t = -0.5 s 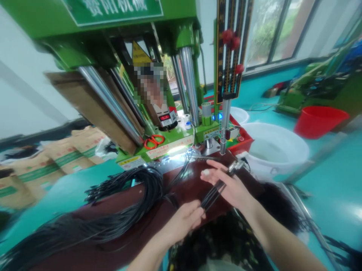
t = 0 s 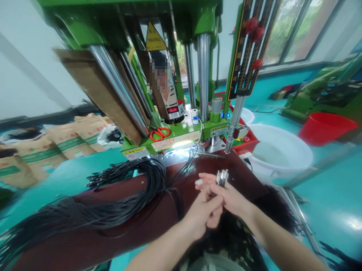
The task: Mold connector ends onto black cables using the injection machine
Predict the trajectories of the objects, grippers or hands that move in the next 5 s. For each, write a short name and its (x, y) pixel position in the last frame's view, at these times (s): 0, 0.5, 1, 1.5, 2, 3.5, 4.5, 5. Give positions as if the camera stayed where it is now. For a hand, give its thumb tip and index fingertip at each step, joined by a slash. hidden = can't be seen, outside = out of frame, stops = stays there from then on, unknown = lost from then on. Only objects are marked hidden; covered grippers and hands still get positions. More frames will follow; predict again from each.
small bunch of black cables with silver connectors: (218, 196) (221, 201) (206, 187) (208, 197) (211, 202) (209, 202) stops
long metal connector fixture bar: (210, 155) (210, 155) (209, 155) (213, 160) (218, 163) (215, 166) stops
left hand: (224, 196)/(218, 199) (227, 177)/(229, 185) (207, 163)/(207, 170) (219, 173)/(214, 177) (224, 177)/(221, 180) (219, 176)/(214, 182) (214, 171)/(211, 178) (207, 167)/(209, 174)
right hand: (211, 180)/(202, 174) (215, 172)/(203, 163) (217, 157)/(213, 154) (223, 174)/(222, 176) (226, 170)/(224, 179) (222, 175)/(219, 169) stops

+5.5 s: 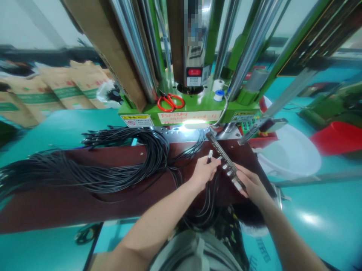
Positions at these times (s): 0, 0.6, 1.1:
left hand: (222, 158)/(217, 164) (208, 148)/(210, 155) (217, 155)/(215, 162)

